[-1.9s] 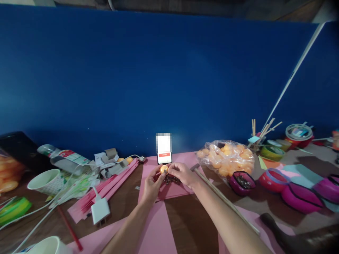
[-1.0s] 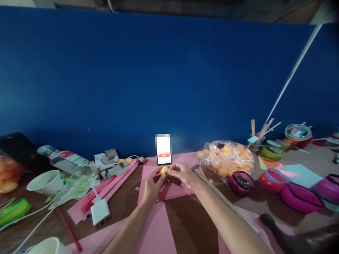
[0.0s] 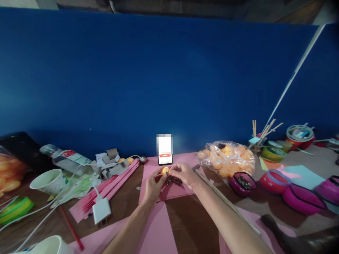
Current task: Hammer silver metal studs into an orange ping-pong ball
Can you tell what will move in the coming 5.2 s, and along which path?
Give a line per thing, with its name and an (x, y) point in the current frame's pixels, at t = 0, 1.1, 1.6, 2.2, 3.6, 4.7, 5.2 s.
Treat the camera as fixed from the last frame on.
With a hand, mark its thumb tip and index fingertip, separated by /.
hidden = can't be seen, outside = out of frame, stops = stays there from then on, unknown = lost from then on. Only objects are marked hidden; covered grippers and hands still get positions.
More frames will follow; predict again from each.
left hand: (167, 174)/(165, 165) (168, 175)/(166, 167) (166, 174)/(166, 167) (164, 174)/(164, 168) (164, 173)/(166, 168) (162, 172)/(166, 168) (160, 171)/(164, 166)
right hand: (170, 171)/(170, 172) (171, 173)/(173, 165) (169, 171)/(171, 165) (166, 173)/(168, 169) (166, 172)/(166, 171) stops

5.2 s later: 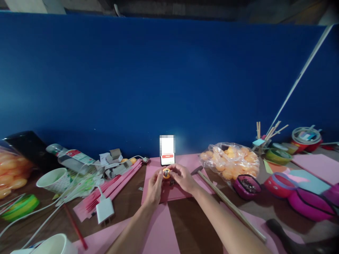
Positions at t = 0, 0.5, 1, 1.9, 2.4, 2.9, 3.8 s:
orange ping-pong ball with silver studs: (166, 174) (167, 174) (168, 175) (168, 176) (167, 175) (167, 173) (171, 167)
left hand: (163, 172)/(167, 167) (167, 174)/(169, 169) (167, 174)/(169, 170) (167, 174)/(170, 171) (165, 173)/(168, 169) (163, 170)/(165, 168) (127, 156)/(137, 155)
right hand: (170, 172)/(168, 170) (170, 172)/(169, 171) (170, 172)/(169, 171) (170, 172)/(170, 172) (169, 173)/(167, 170) (168, 178)/(168, 168) (172, 172)/(172, 163)

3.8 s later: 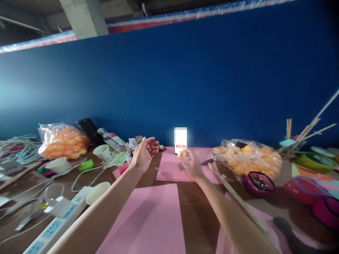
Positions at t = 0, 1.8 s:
left hand: (147, 138)/(154, 139) (192, 241)/(195, 227)

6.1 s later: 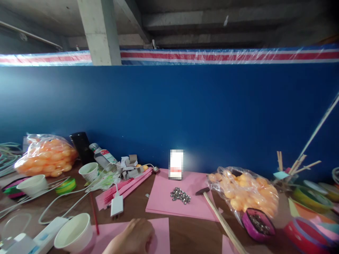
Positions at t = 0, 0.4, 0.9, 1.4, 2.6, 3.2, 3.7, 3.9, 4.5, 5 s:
left hand: outside outside/(146, 253) (166, 207)/(166, 205) (183, 182)/(181, 172) (171, 182)/(171, 176) stops

